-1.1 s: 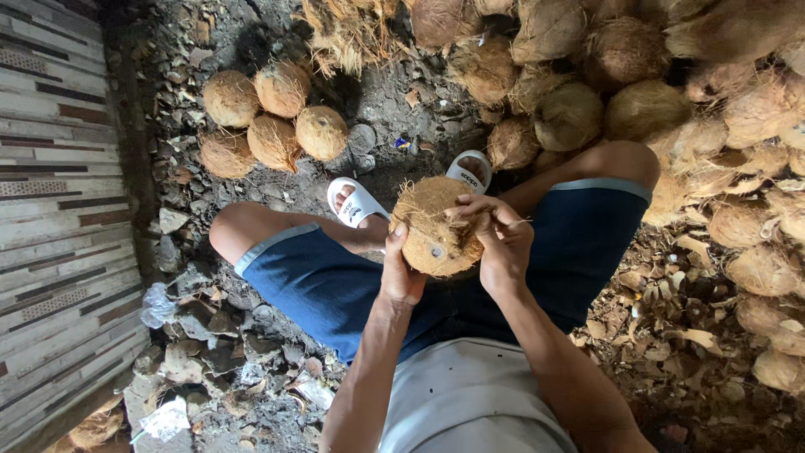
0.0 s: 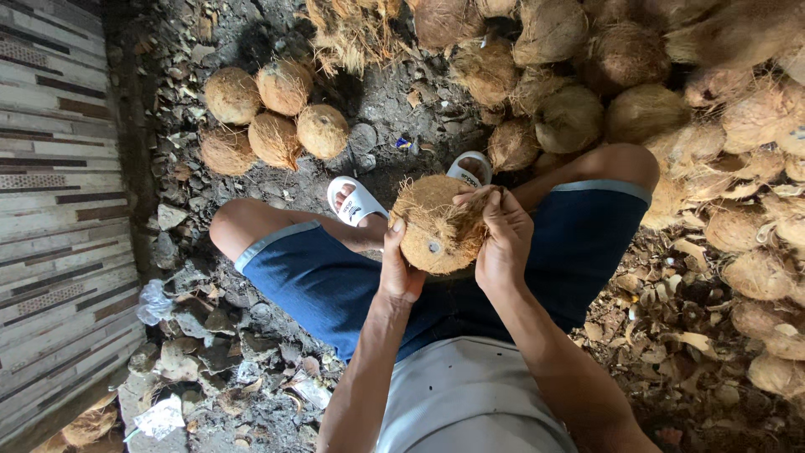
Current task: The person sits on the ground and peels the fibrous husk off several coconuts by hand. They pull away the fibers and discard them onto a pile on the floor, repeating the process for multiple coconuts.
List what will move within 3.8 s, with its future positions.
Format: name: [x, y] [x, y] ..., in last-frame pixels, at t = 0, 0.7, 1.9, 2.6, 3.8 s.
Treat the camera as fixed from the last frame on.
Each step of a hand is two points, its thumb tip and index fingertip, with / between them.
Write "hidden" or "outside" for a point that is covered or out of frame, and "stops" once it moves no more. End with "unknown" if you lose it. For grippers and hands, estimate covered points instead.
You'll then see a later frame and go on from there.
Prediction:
brown fibrous coconut: [438, 225] [435, 224] [437, 227] [431, 230] [405, 208]
left hand: [398, 214]/[420, 208] [400, 216]/[420, 209] [393, 222]/[417, 213] [384, 226]/[410, 215] [372, 201]/[378, 190]
right hand: [492, 197]/[468, 202] [497, 196]/[472, 205] [509, 164]/[500, 198] [608, 155]/[572, 170] [465, 172]/[459, 162]

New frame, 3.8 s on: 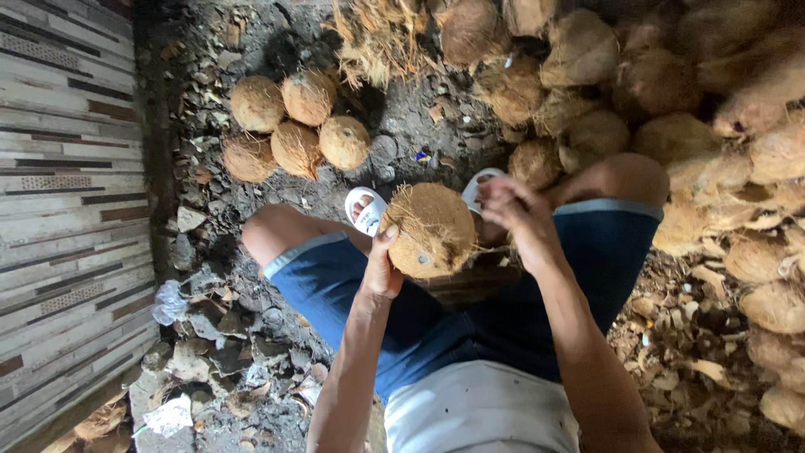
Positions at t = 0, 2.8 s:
right hand: [495, 202]/[488, 190] [382, 47]/outside

